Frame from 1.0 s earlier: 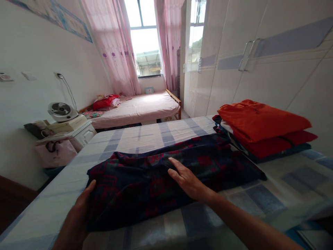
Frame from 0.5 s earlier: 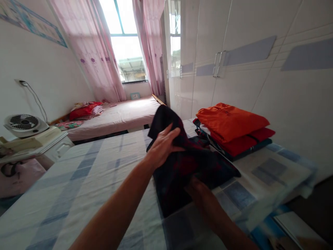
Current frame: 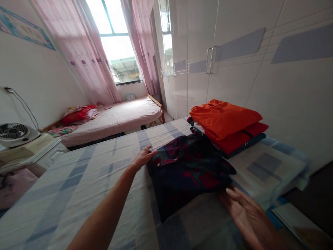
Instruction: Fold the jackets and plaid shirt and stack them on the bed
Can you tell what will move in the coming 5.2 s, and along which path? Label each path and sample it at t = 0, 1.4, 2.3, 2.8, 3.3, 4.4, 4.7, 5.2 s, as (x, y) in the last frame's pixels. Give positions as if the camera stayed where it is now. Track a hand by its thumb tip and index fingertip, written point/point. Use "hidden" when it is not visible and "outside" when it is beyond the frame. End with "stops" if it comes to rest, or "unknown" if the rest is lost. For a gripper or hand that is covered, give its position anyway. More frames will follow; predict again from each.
dark plaid shirt: (187, 170) (143, 190) (142, 192) (137, 191) (142, 197) stops
left hand: (158, 150)/(152, 146) (106, 180)/(111, 176) (111, 170)/(110, 166) (98, 220)/(98, 220) (91, 240)/(92, 230) (103, 190)/(105, 187) (114, 183)/(116, 179) (117, 181)/(110, 171)
right hand: (225, 189)/(223, 179) (165, 149)/(167, 152) (160, 149)/(159, 145) (157, 205)/(161, 205) (181, 183)/(182, 181) (165, 165)/(166, 166) (159, 166)/(159, 171) (156, 168)/(163, 154)

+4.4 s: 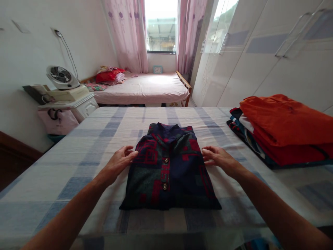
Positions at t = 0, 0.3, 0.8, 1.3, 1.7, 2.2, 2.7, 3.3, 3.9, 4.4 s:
dark plaid shirt: (169, 168) (169, 167) (169, 167) (172, 155) (187, 157) (287, 114) (299, 114) (277, 125) (290, 93) (289, 115)
left hand: (140, 150)/(138, 147) (151, 147)/(149, 144) (153, 147)/(143, 135) (143, 149)/(145, 128) (152, 153)/(152, 140) (249, 85)/(237, 77) (235, 120)/(242, 115) (219, 143)/(219, 132) (217, 145)/(216, 142) (227, 145)/(226, 136)
right hand: (200, 149)/(199, 150) (194, 148)/(191, 152) (192, 149)/(197, 137) (212, 151)/(204, 129) (250, 163)/(245, 148) outside (313, 142)/(317, 134) (292, 127)/(276, 120) outside/(320, 96) (285, 110)/(284, 98)

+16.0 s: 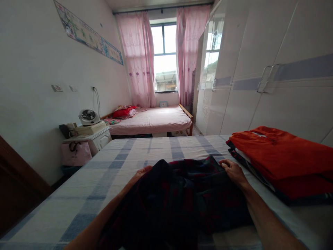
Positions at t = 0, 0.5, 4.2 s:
dark plaid shirt: (180, 198) (178, 202) (102, 180)
orange jacket: (281, 153) (281, 153) (267, 149)
left hand: (149, 160)/(150, 164) (153, 190)/(148, 191) unknown
right hand: (222, 164)/(219, 163) (223, 164)/(219, 164) (261, 143)/(254, 141)

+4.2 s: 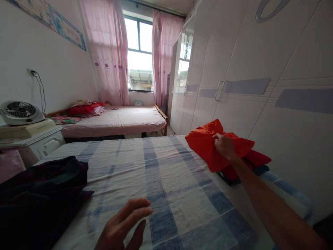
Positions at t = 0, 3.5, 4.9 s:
orange jacket: (217, 144) (8, 201) (8, 201)
red and white track jacket: (245, 164) (245, 164) (177, 162)
right hand: (215, 140)/(211, 139) (192, 162)/(188, 160) (161, 167)/(163, 168)

